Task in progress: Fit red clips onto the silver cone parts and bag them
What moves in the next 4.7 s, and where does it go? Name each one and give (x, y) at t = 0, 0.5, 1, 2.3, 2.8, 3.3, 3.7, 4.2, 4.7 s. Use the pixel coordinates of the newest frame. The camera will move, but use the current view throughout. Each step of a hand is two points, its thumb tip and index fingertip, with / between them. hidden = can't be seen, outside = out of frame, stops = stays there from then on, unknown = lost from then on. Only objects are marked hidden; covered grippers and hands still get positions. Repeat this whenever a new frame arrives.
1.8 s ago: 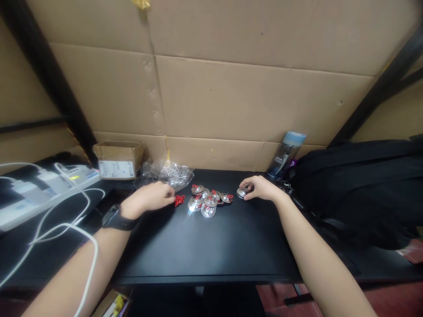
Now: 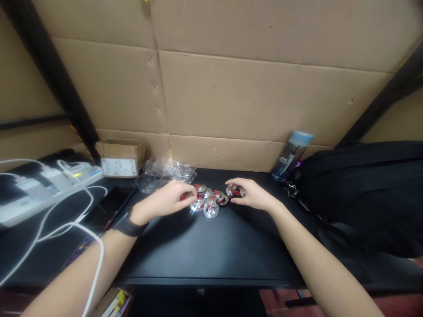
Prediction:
silver cone part: (233, 191) (216, 201) (212, 203) (246, 184) (244, 190) stops
silver cone part: (220, 197) (220, 197) (220, 197) (220, 197) (220, 197) (220, 197) (220, 197) (216, 196) (207, 196)
red clip: (236, 192) (222, 201) (219, 203) hidden hidden hidden hidden hidden hidden
left hand: (197, 199)/(196, 203) (212, 203)/(215, 202) (212, 199)/(212, 202) (174, 192)/(171, 196) (174, 195)/(174, 194) (185, 196)/(186, 195) (197, 198)/(199, 201) (198, 197)/(201, 200) (205, 197)/(204, 200)
right hand: (231, 202)/(224, 187) (211, 212)/(209, 194) (211, 213)/(207, 195) (241, 191)/(240, 181) (245, 198)/(241, 186) (248, 201)/(241, 192) (235, 196)/(229, 187) (218, 197)/(208, 195) (212, 202)/(204, 190)

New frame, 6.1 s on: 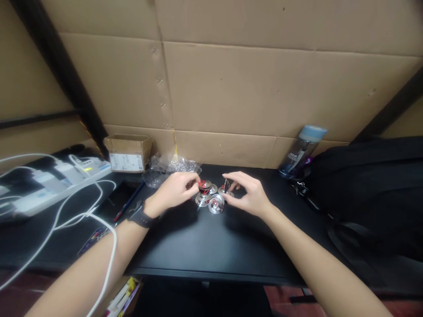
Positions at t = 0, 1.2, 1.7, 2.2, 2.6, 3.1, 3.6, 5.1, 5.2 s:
silver cone part: (227, 185) (251, 189) hidden hidden hidden (255, 190) (255, 190) hidden hidden
silver cone part: (212, 188) (212, 188) (212, 187) (207, 183) (225, 175) (220, 181) (219, 183) (252, 189) (251, 189)
left hand: (198, 185)/(197, 189) (194, 189)/(193, 192) (233, 272)/(237, 271) outside (218, 184)/(220, 185) (220, 183)/(221, 181) (216, 184)/(218, 189) (200, 189)/(199, 193) (201, 190)/(199, 195)
right hand: (226, 195)/(223, 178) (253, 196)/(247, 185) (208, 182)/(204, 178) (206, 180)/(204, 180) (225, 172)/(226, 172) (224, 176)/(224, 177) (216, 192)/(220, 176) (254, 198)/(247, 185) (255, 198)/(247, 186)

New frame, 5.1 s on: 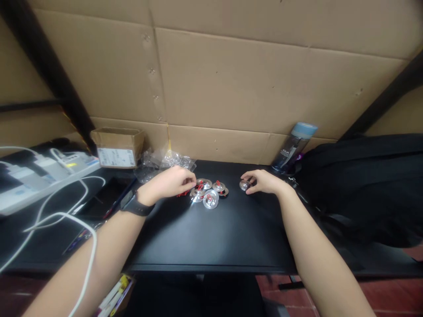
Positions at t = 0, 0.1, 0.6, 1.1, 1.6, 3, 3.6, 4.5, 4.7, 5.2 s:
silver cone part: (219, 187) (219, 187) (217, 186) (216, 176) (212, 181) (245, 183) (249, 186) stops
silver cone part: (200, 185) (200, 185) (200, 185) (200, 185) (200, 185) (200, 185) (200, 184) (215, 181) (217, 178) (214, 182)
red clip: hidden hidden hidden hidden hidden (200, 186) (200, 186) (216, 181) (221, 181) (217, 185)
left hand: (194, 184)/(193, 189) (195, 185)/(194, 190) (199, 186)/(198, 190) (208, 183)/(211, 183) (209, 182)/(208, 187) (183, 183)/(183, 186) (197, 181)/(198, 184) (215, 180)/(215, 182) (214, 177)/(216, 179) (209, 182)/(214, 182)
right hand: (248, 192)/(241, 180) (249, 193)/(241, 181) (219, 185)/(213, 185) (221, 175)/(223, 174) (212, 192)/(209, 174) (246, 191)/(241, 181) (240, 181)/(238, 176) (216, 187)/(214, 174) (218, 185)/(214, 171) (216, 191)/(212, 176)

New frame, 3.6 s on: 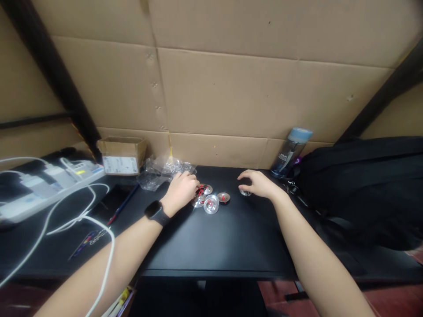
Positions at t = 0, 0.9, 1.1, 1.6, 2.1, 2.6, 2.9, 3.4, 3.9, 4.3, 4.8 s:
silver cone part: (200, 189) (214, 186) (215, 183) (213, 187) (217, 184) (216, 185) (215, 186) (216, 186) (220, 185) (236, 178) (245, 185)
red clip: (200, 191) (215, 186) (220, 186) (216, 190) hidden hidden hidden hidden (211, 187) (190, 183) (187, 193)
left hand: (197, 187)/(198, 190) (215, 185)/(215, 187) (213, 182)/(216, 184) (209, 188)/(213, 187) (211, 184)/(210, 184) (211, 188)/(214, 184) (212, 189)/(216, 189) (212, 189)/(214, 192) (208, 187)/(209, 187) (187, 181)/(188, 182) (184, 190)/(183, 193)
right hand: (240, 186)/(237, 181) (215, 192)/(213, 179) (217, 190)/(213, 176) (216, 196)/(212, 181) (218, 192)/(214, 177) (217, 194)/(214, 179) (217, 195)/(213, 180) (217, 195)/(213, 180) (221, 196)/(215, 180) (236, 186)/(229, 173) (248, 189)/(242, 180)

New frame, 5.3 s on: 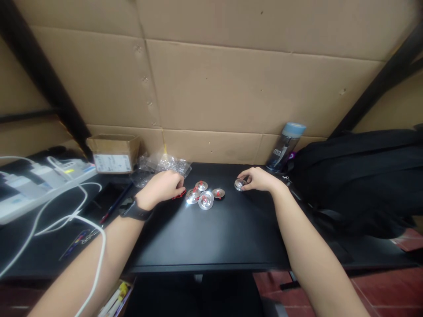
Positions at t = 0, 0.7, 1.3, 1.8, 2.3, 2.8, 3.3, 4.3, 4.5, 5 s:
silver cone part: (219, 193) (218, 193) (213, 183) (208, 185) (207, 187) (228, 174) (239, 181) (239, 183) (239, 186) hidden
red clip: (218, 194) (218, 194) (214, 184) (211, 188) (210, 189) (188, 178) (179, 189) hidden hidden hidden
left hand: (183, 188)/(178, 191) (190, 186)/(187, 188) (208, 190)/(213, 190) (209, 187)/(209, 190) (203, 191)/(205, 194) (184, 180)/(184, 182) (178, 186)/(176, 188) (205, 193)/(208, 188) (205, 191)/(208, 189) (205, 190)/(211, 186)
right hand: (243, 190)/(238, 181) (222, 201)/(216, 186) (217, 191)/(206, 178) (209, 196)/(201, 179) (209, 198)/(201, 180) (228, 184)/(222, 169) (241, 184)/(238, 177) (239, 189)/(236, 182) (235, 183)/(232, 178) (220, 185)/(214, 178)

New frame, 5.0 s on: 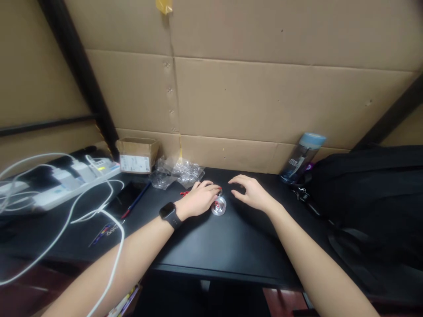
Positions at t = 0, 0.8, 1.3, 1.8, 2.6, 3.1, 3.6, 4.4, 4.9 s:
silver cone part: (217, 190) (225, 184) (222, 189) (242, 182) (252, 192) stops
silver cone part: (205, 199) (205, 199) (205, 199) (205, 199) (206, 199) (207, 194) (218, 188) (217, 204) (242, 180)
red clip: hidden (230, 185) (228, 188) (196, 182) hidden hidden hidden hidden hidden
red clip: hidden hidden hidden (208, 193) (208, 193) (207, 195) (220, 187) (222, 204) (198, 187)
left hand: (218, 196)/(223, 192) (216, 184)/(222, 182) (217, 190)/(220, 189) (198, 184)/(202, 185) (204, 194)/(206, 191) (210, 189)/(209, 192) (219, 187)/(218, 189) (216, 205)/(218, 209) (195, 192)/(193, 193)
right hand: (233, 192)/(227, 184) (223, 193)/(224, 175) (220, 199)/(220, 184) (239, 189)/(236, 177) (255, 199)/(250, 190) (239, 189)/(236, 180) (217, 199)/(216, 179) (221, 215)/(215, 193) (244, 190)/(240, 174)

